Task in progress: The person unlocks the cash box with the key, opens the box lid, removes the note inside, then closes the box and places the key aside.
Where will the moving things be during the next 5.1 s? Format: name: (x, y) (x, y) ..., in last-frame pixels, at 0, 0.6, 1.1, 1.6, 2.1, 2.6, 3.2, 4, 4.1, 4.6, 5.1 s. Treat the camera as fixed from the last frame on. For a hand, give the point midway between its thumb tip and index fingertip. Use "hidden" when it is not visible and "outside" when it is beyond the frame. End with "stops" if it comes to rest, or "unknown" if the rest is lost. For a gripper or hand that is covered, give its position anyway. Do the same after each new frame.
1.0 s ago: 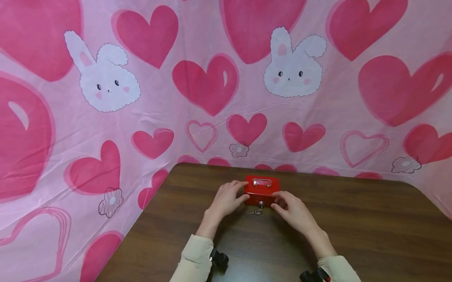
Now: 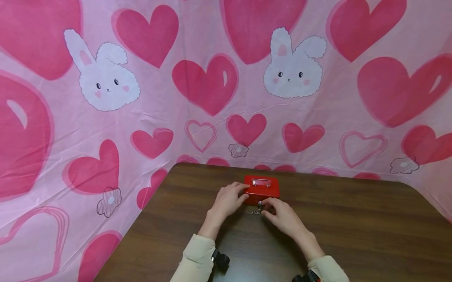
right hand: (263, 211) (261, 209) (261, 210) (262, 211) (262, 211) (262, 211) (263, 210) (268, 209) (271, 206) (281, 200) (281, 204)

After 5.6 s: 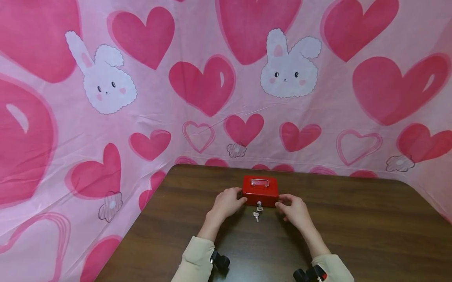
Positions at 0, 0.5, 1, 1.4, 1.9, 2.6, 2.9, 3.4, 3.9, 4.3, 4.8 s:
red metal cash box with hinged lid: (260, 190) (260, 188) (261, 185) (262, 183) (262, 182) (262, 178) stops
left hand: (245, 196) (246, 194) (248, 188) (247, 184) (247, 177) (250, 172) (252, 172) (252, 172) (250, 175) (244, 181) (248, 192)
right hand: (279, 203) (278, 201) (279, 194) (280, 188) (281, 180) (280, 172) (279, 171) (279, 171) (279, 173) (280, 182) (279, 196)

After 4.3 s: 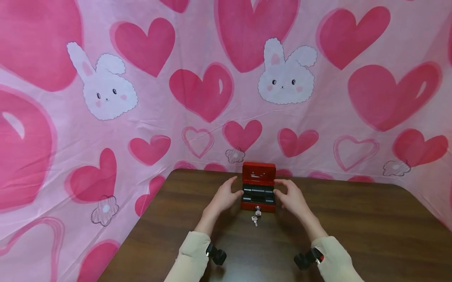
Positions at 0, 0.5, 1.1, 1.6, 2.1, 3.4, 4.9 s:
black plastic coin tray: (258, 194) (258, 194) (258, 194) (258, 194) (259, 193) (260, 191) (289, 185)
left hand: (240, 185) (244, 196) stops
right hand: (276, 187) (274, 201) (273, 203) (273, 206) (273, 205) (275, 199) (307, 195)

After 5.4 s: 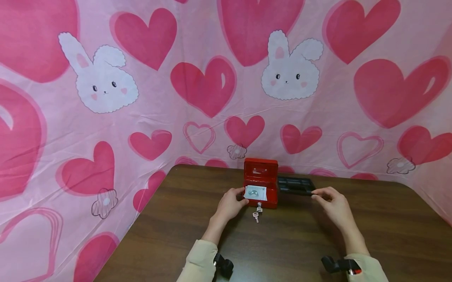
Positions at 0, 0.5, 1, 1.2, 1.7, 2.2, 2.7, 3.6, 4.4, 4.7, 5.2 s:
right hand: (316, 195) (317, 197) (316, 202) (317, 203) (317, 202) (316, 200) (316, 196) (294, 194) (274, 191) (271, 192) (267, 193)

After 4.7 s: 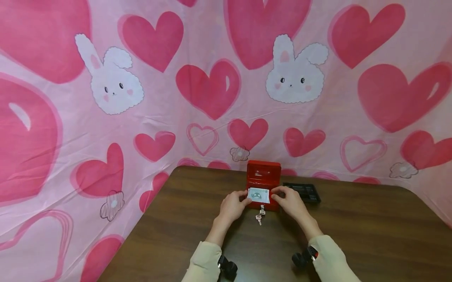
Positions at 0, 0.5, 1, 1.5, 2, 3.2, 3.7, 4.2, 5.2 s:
folded pale green banknote: (258, 195) (258, 195) (257, 195) (255, 195) (255, 194) (269, 189) (276, 192) (286, 198) (294, 214)
right hand: (273, 195) (269, 197) (266, 199) (263, 200) (262, 200) (280, 195) (288, 197) (297, 202) (306, 218)

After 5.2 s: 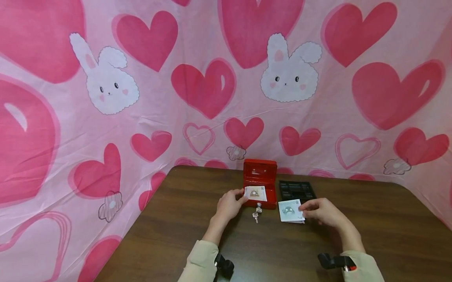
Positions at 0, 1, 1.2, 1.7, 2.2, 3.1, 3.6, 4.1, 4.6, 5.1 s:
right hand: (302, 215) (301, 209) (297, 207) (289, 202) (282, 196) (268, 191) (264, 195) (262, 197) stops

